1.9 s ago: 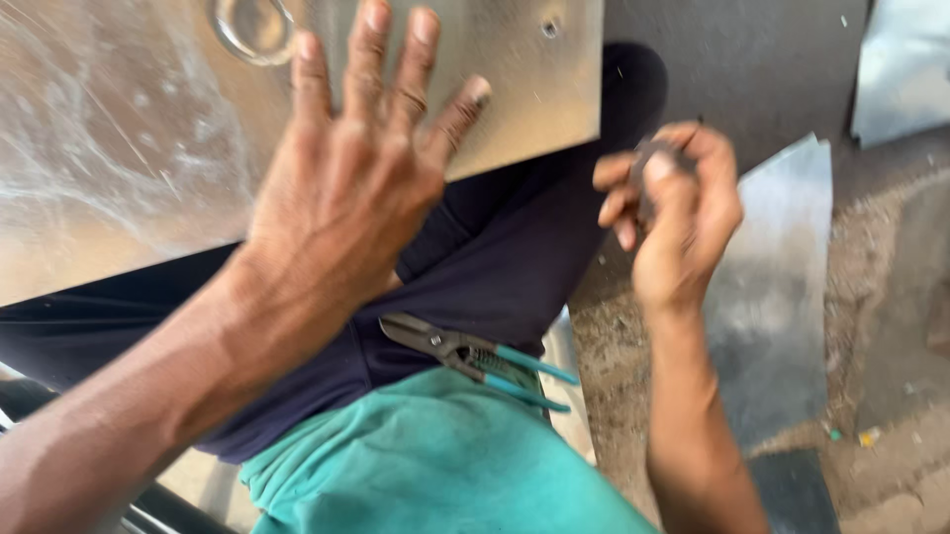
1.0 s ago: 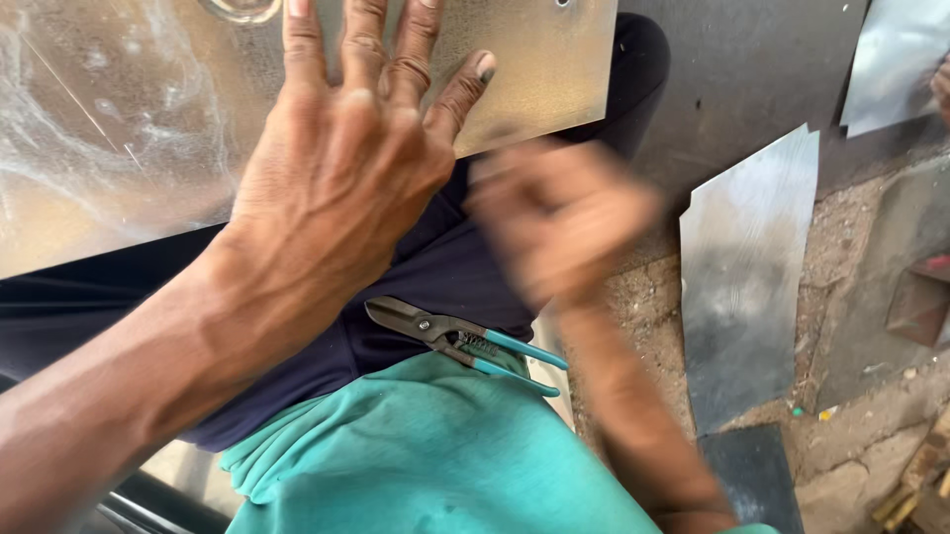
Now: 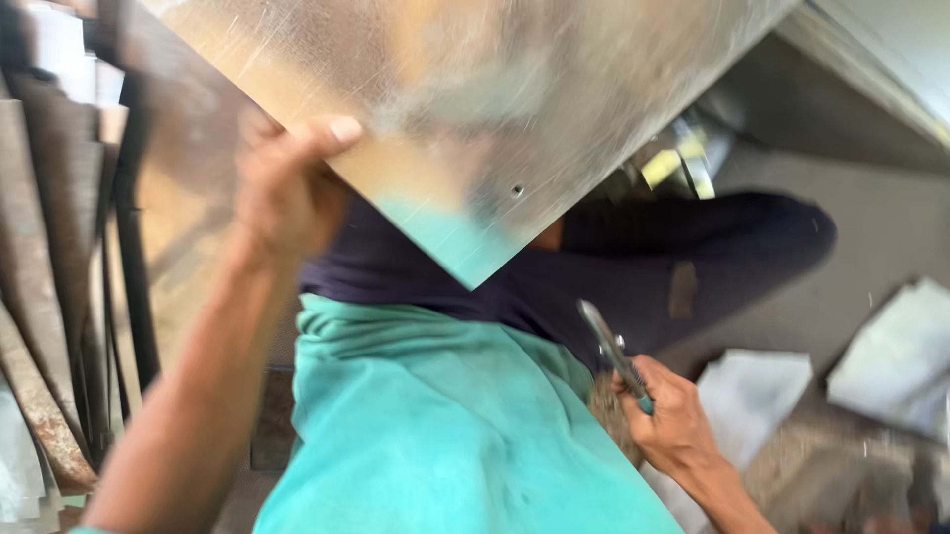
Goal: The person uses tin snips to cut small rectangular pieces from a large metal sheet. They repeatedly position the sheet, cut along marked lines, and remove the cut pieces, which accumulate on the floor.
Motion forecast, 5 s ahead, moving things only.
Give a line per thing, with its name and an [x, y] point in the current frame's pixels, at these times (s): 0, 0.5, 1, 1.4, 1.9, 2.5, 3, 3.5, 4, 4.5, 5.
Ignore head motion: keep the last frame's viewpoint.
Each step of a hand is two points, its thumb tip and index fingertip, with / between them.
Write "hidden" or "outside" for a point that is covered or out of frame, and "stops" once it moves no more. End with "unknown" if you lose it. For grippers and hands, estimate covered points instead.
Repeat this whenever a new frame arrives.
large metal sheet: [468, 104] [389, 96] [437, 81] [558, 93] [561, 97] [534, 102] [491, 72] [496, 67] [575, 33] [632, 70] [654, 87]
teal-handled tin snips: [619, 359] [540, 253] [623, 255] [568, 272] [575, 277] [586, 260] [639, 256] [609, 307] [623, 279] [578, 242] [586, 240]
left hand: [353, 134]/[345, 97] [401, 255]/[426, 251] [467, 181]/[474, 168] [644, 173]/[635, 171] [632, 202]/[627, 188] [615, 236]/[607, 225] [592, 241]/[585, 228] [610, 198]/[608, 178] [653, 182]/[652, 169] [697, 186]/[690, 168] [710, 194]/[705, 177]
right hand: [625, 400]/[617, 379] [575, 329]/[540, 288] [643, 328]/[610, 298] [573, 352]/[551, 294] [587, 327]/[572, 316] [597, 307]/[586, 300] [659, 297]/[653, 296] [599, 365]/[585, 354] [611, 345]/[596, 294] [594, 311]/[577, 284] [601, 312]/[593, 277]

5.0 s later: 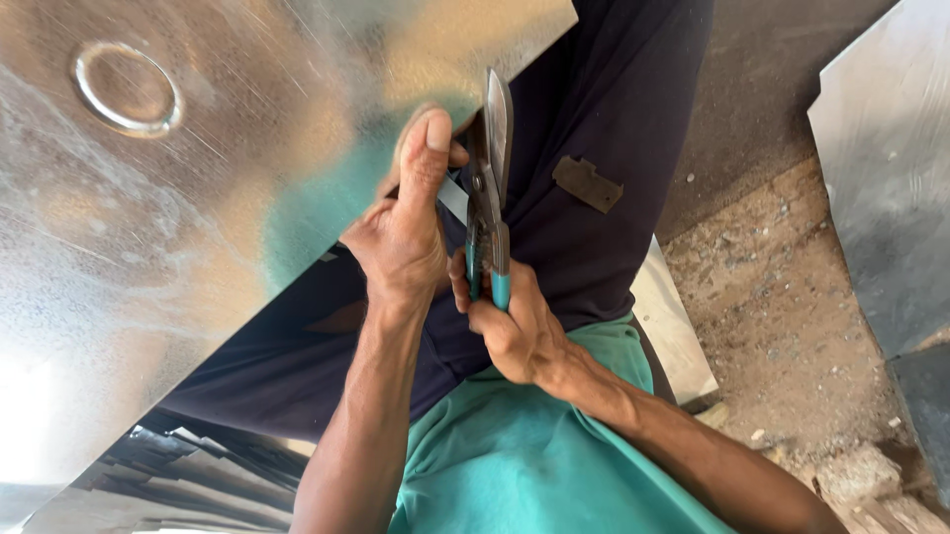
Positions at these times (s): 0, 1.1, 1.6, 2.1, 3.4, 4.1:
large metal sheet: [200, 171] [135, 282] [111, 282] [141, 261] [138, 206] [144, 202]
teal-handled tin snips: [490, 200] [396, 267] [376, 260] [412, 237] [524, 206] [404, 187]
left hand: [442, 133]/[437, 108] [234, 359]/[208, 319] [226, 364]/[206, 326] [222, 336]/[184, 323] [104, 281]/[115, 272] [183, 246]/[232, 217]
right hand: [486, 309]/[458, 277] [460, 332]/[433, 281] [427, 318]/[432, 302] [485, 292]/[480, 285] [552, 287]/[537, 289] [474, 260]/[451, 238]

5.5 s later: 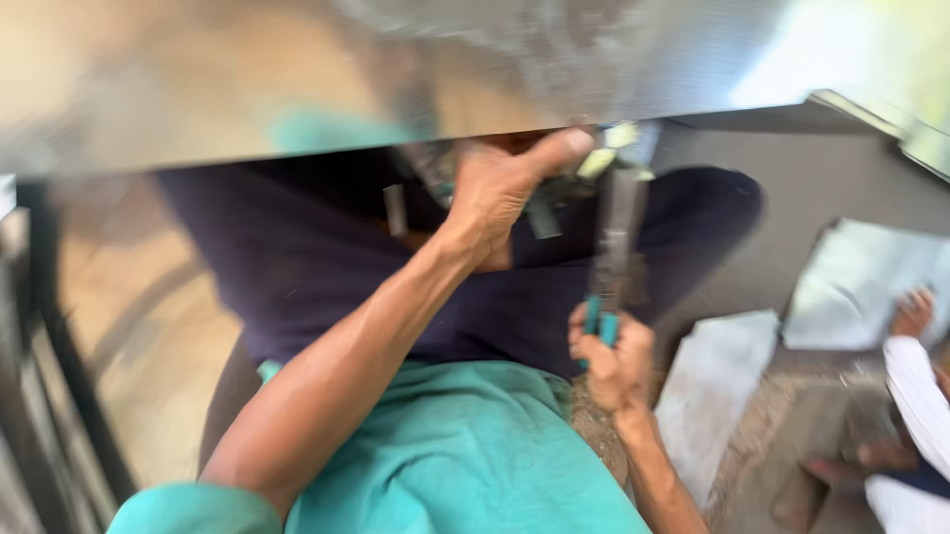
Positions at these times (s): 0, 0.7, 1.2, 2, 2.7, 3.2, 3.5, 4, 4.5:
large metal sheet: [416, 71] [75, 131] [147, 167] [180, 169] [169, 118] [153, 119] [180, 119] [100, 48] [347, 37]
teal-handled tin snips: [612, 264] [490, 328] [290, 290] [389, 220] [576, 199] [625, 388] stops
small dark notched marking gauge: [645, 263] [645, 263] [645, 263] [645, 263] [645, 263] [645, 263] [645, 263] [626, 190] [644, 215]
left hand: [565, 141]/[552, 114] outside [241, 217]/[271, 190] [401, 186]/[401, 153] [432, 74]/[437, 74] [451, 101]/[432, 74] [527, 162]/[462, 105] outside [465, 211]/[470, 219]
right hand: [586, 327]/[576, 312] [536, 312]/[523, 295] [525, 318]/[486, 279] [456, 340]/[435, 296] [614, 263]/[628, 251] [516, 263]/[505, 250] [449, 217]/[485, 156] [628, 214]/[630, 203] [655, 236]/[681, 217]

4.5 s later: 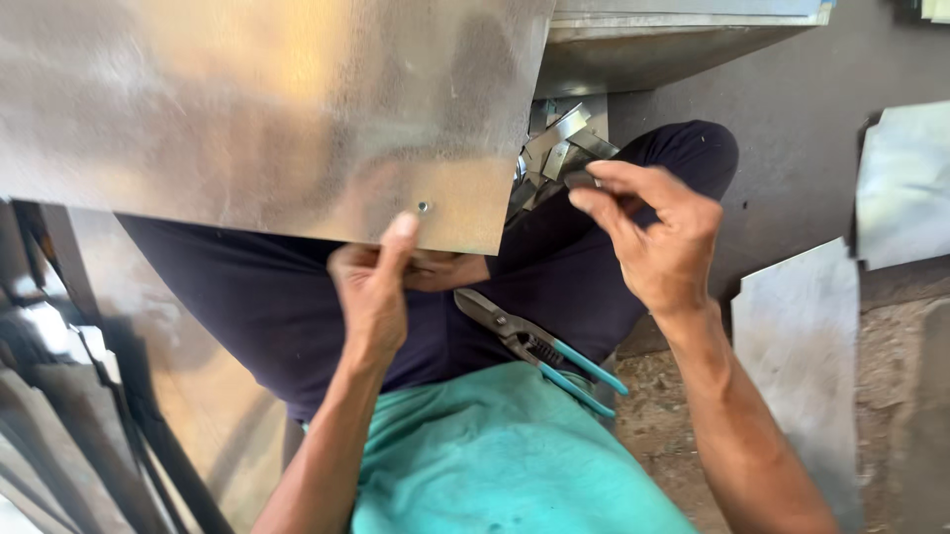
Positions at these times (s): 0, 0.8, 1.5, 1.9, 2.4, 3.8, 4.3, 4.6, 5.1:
large metal sheet: [275, 111] [270, 129] [289, 120] [292, 130] [315, 112] [431, 84] [359, 135] [190, 166] [175, 190]
teal-handled tin snips: [531, 344] [531, 344] [531, 344] [531, 344] [531, 344] [625, 173] [497, 348] [333, 388] [214, 376]
small dark notched marking gauge: [583, 179] [559, 147] [540, 119] [578, 194] [617, 269] stops
left hand: [409, 218]/[425, 225] [438, 179]/[446, 176] [444, 196]/[453, 200] [447, 193]/[458, 191] [421, 200]/[413, 175] [557, 138]/[560, 133] [315, 256]/[303, 215] [203, 303]/[198, 281] [231, 321]/[244, 308]
right hand: [583, 193]/[597, 169] [489, 156]/[481, 151] [555, 144]/[551, 136] [516, 167]/[496, 166] [632, 342]/[629, 314] [576, 301]/[557, 291] [563, 370]/[552, 370] [523, 372]/[491, 334] [445, 356]/[417, 324]

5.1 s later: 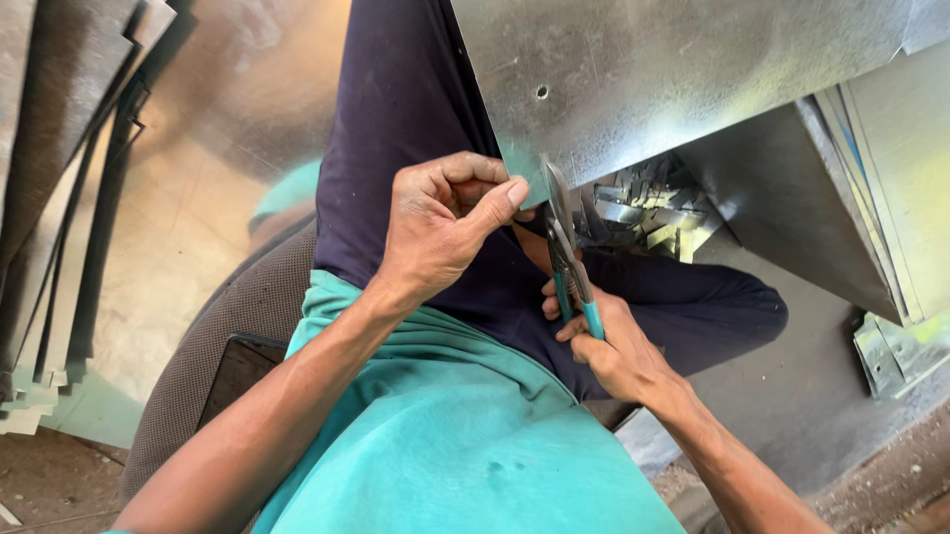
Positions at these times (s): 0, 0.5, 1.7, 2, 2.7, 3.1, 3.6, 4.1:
large metal sheet: [653, 71] [653, 58] [679, 33] [680, 29] [680, 29] [680, 29] [710, 11] [648, 6]
teal-handled tin snips: [570, 260] [581, 196] [752, 206] [684, 275] [709, 370] [705, 379] [623, 320] [602, 269]
small rectangular metal strip: hidden hidden [533, 164] [431, 114] [494, 145] [576, 318] hidden hidden
left hand: [518, 190]/[521, 184] [529, 181]/[528, 200] [574, 193]/[552, 194] [467, 146]/[447, 126] [485, 180]/[497, 186] [527, 331]/[524, 324] [540, 163]/[524, 189] [479, 186]/[472, 140]
right hand: [583, 348]/[553, 297] [575, 320]/[562, 302] [584, 272]/[573, 267] [567, 313]/[562, 310] [591, 385]/[585, 374] [586, 381]/[583, 365] [608, 342]/[587, 321] [666, 337]/[637, 298]

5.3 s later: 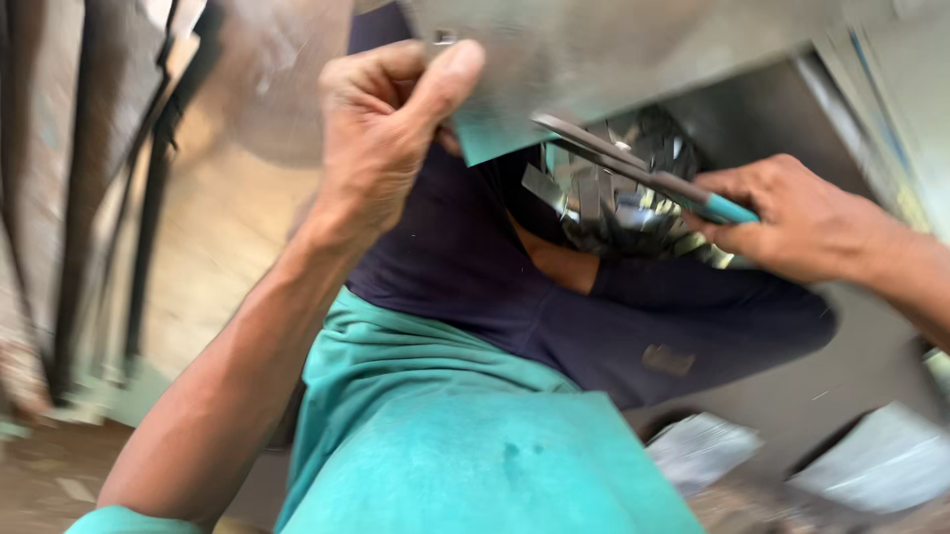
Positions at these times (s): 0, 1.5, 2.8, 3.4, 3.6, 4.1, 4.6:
large metal sheet: [609, 52] [754, 122] outside outside outside hidden hidden
teal-handled tin snips: [649, 178] [681, 281] [592, 366] stops
left hand: [472, 62]/[463, 122] [708, 234]/[700, 225] [606, 176]/[590, 158] outside outside [868, 202]/[861, 168] [606, 221]/[597, 210]
right hand: [709, 246]/[692, 236] [623, 316]/[618, 309] [608, 364]/[609, 342] [824, 272]/[808, 261] outside [682, 333]/[682, 313] [904, 355]/[946, 341]

